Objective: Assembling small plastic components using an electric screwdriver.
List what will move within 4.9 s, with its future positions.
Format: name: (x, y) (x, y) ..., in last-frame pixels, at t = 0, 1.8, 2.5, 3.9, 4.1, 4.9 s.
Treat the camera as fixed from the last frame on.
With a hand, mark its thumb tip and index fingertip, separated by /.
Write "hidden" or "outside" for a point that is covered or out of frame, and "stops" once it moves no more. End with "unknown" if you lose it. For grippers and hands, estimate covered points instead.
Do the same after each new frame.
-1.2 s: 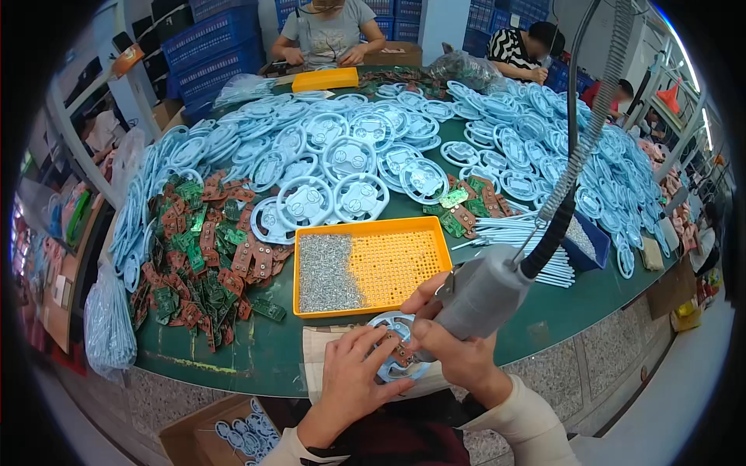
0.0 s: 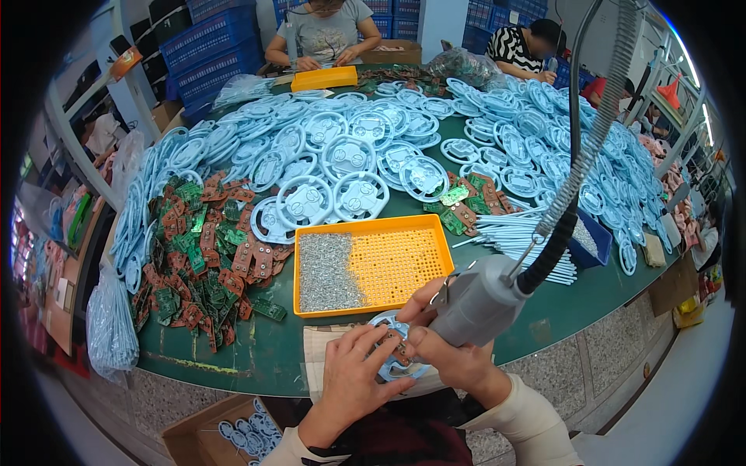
grey electric screwdriver: (476, 306) (570, 306) (560, 306) (550, 323) (555, 319) (547, 319)
blue wheel housing with circuit board and antenna: (395, 345) (399, 348) (394, 347) (406, 347) (410, 343) (413, 340)
blue steering wheel cover: (274, 220) (274, 220) (243, 212) (402, 343) (409, 339) (414, 335)
left hand: (409, 382)/(399, 339) (384, 365)/(387, 329) (238, 214)/(234, 199) (395, 375)/(389, 339) (399, 369)/(396, 334) (397, 368)/(395, 333)
right hand: (410, 331)/(420, 299) (528, 333)/(533, 270) (512, 339)/(515, 274) (481, 361)/(494, 294) (490, 354)/(502, 292) (479, 354)/(492, 291)

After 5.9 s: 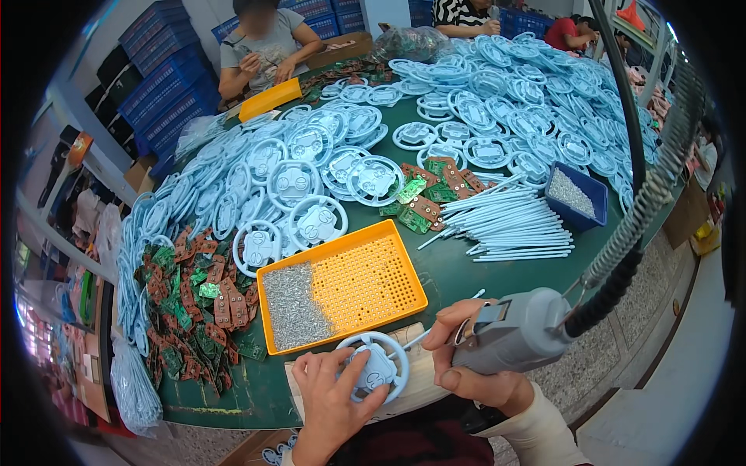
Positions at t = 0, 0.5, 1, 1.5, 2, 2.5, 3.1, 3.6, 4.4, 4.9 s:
grey electric screwdriver: (513, 334) (512, 334) (509, 335) (507, 335) (506, 336) (537, 344) (630, 385) (552, 316) (424, 180) (425, 176)
blue wheel housing with circuit board and antenna: (373, 370) (373, 371) (376, 372) (374, 371) (375, 372) (372, 382) (354, 379) (353, 377) (356, 367) (357, 367)
left hand: (380, 390)/(367, 357) (376, 394)/(366, 359) (379, 393)/(369, 358) (374, 392)/(365, 359) (378, 392)/(367, 359) (386, 398)/(356, 350) (372, 393)/(383, 383) (390, 396)/(377, 357) (402, 397)/(400, 363) (403, 400)/(405, 374)
right hand: (435, 380)/(437, 321) (436, 379)/(436, 325) (437, 380)/(439, 328) (435, 380)/(435, 330) (435, 379)/(435, 327) (445, 401)/(458, 321) (542, 455)/(554, 338) (454, 377)/(466, 280) (374, 212)/(381, 177) (380, 202)/(386, 171)

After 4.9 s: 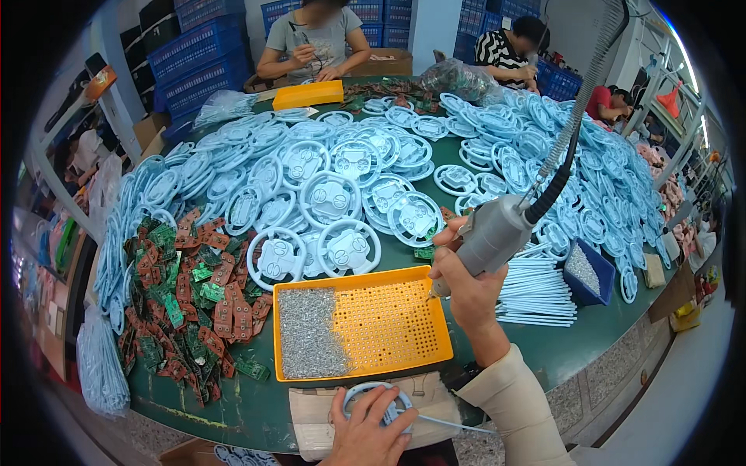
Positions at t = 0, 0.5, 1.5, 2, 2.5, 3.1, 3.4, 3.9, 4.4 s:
grey electric screwdriver: (490, 240) (485, 239) (498, 359) (496, 361) (495, 364) (486, 371) (482, 375) stops
right hand: (438, 253)/(451, 224) (435, 252)/(447, 224) (425, 389)/(439, 345) (421, 390)/(434, 348) (417, 394)/(427, 348) (412, 399)/(421, 364) (409, 402)/(418, 368) stops

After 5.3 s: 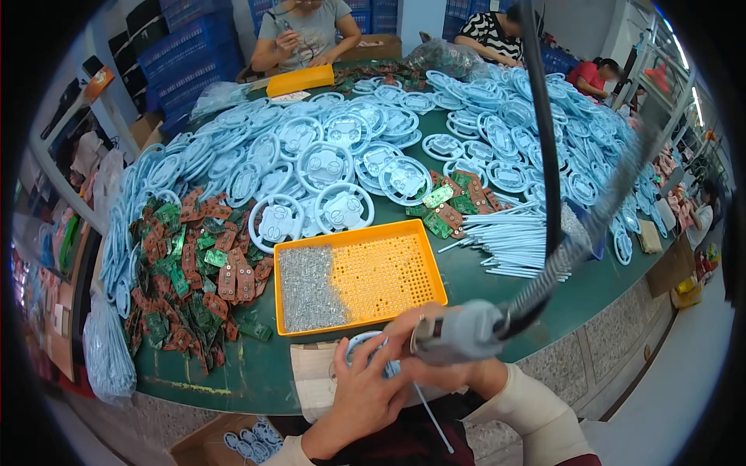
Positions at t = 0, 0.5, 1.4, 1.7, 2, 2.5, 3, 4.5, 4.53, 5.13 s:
grey electric screwdriver: (455, 333) (514, 200) (467, 184) (467, 184) (462, 185) (502, 192) (473, 281) (476, 273) (515, 250) (478, 199)
left hand: (403, 391)/(412, 375) (404, 399)/(417, 386) (401, 390)/(421, 376) (401, 389)/(419, 371) (399, 389)/(416, 366) (398, 391)/(388, 351) (392, 394)/(379, 350) (389, 391)/(376, 351) (390, 390)/(377, 351) (405, 394)/(383, 356)
right hand: (398, 369)/(397, 347) (455, 221)/(469, 178) (422, 200)/(432, 172) (422, 200)/(430, 174) (420, 203)/(428, 173) (444, 211)/(455, 170) (399, 324)/(402, 278) (396, 342)/(391, 283) (417, 323)/(417, 260) (429, 213)/(443, 179)

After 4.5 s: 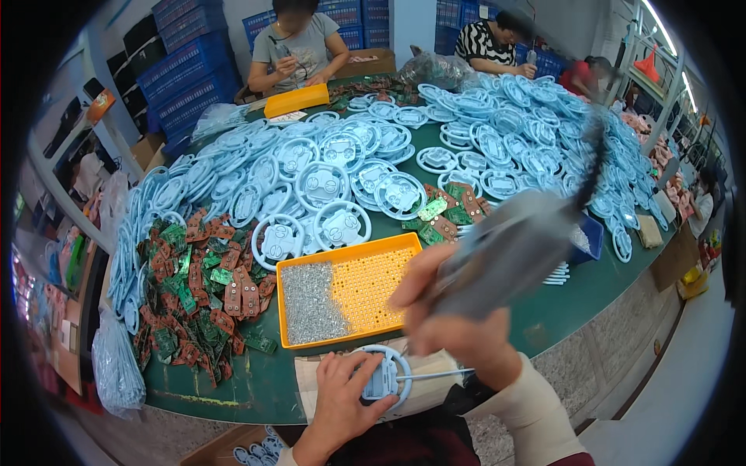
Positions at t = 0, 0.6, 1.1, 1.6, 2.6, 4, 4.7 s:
grey electric screwdriver: (499, 259) (468, 211) (459, 209) (497, 213) (537, 285) (468, 333) (465, 332)
left hand: (394, 400)/(379, 362) (408, 402)/(385, 366) (407, 403)/(385, 367) (405, 400)/(384, 366) (397, 381)/(387, 372) unknown
right hand: (409, 332)/(406, 274) (422, 228)/(433, 194) (413, 226)/(423, 196) (438, 236)/(450, 197) (474, 322)/(472, 252) (395, 374)/(396, 327) (393, 372)/(395, 330)

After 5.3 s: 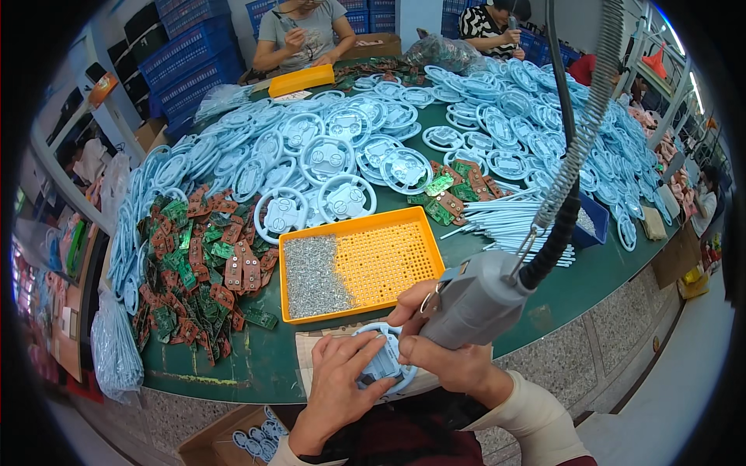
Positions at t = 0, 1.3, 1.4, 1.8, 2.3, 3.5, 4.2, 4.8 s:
grey electric screwdriver: (476, 303) (448, 336) (452, 338) (552, 220) (476, 183) (473, 184) (454, 265) (429, 257)
blue wheel housing with circuit board and antenna: (382, 358) (377, 360) (377, 358) (381, 363) (382, 364) (382, 362) (369, 356) (367, 356)
blue steering wheel cover: (382, 360) (377, 362) (377, 361) (381, 365) (382, 366) (382, 364) (369, 358) (367, 358)
left hand: (391, 383)/(382, 342) (390, 382)/(383, 344) (389, 381)/(384, 344) (378, 392)/(391, 351) (397, 391)/(402, 352) (395, 392)/(398, 349) (362, 378)/(389, 362) (371, 376)/(392, 361)
right hand: (399, 345)/(399, 298) (387, 371)/(385, 349) (394, 372)/(387, 341) (482, 253)/(492, 187) (427, 204)/(440, 166) (424, 206)/(437, 170) (391, 311)/(390, 262) (373, 308)/(370, 261)

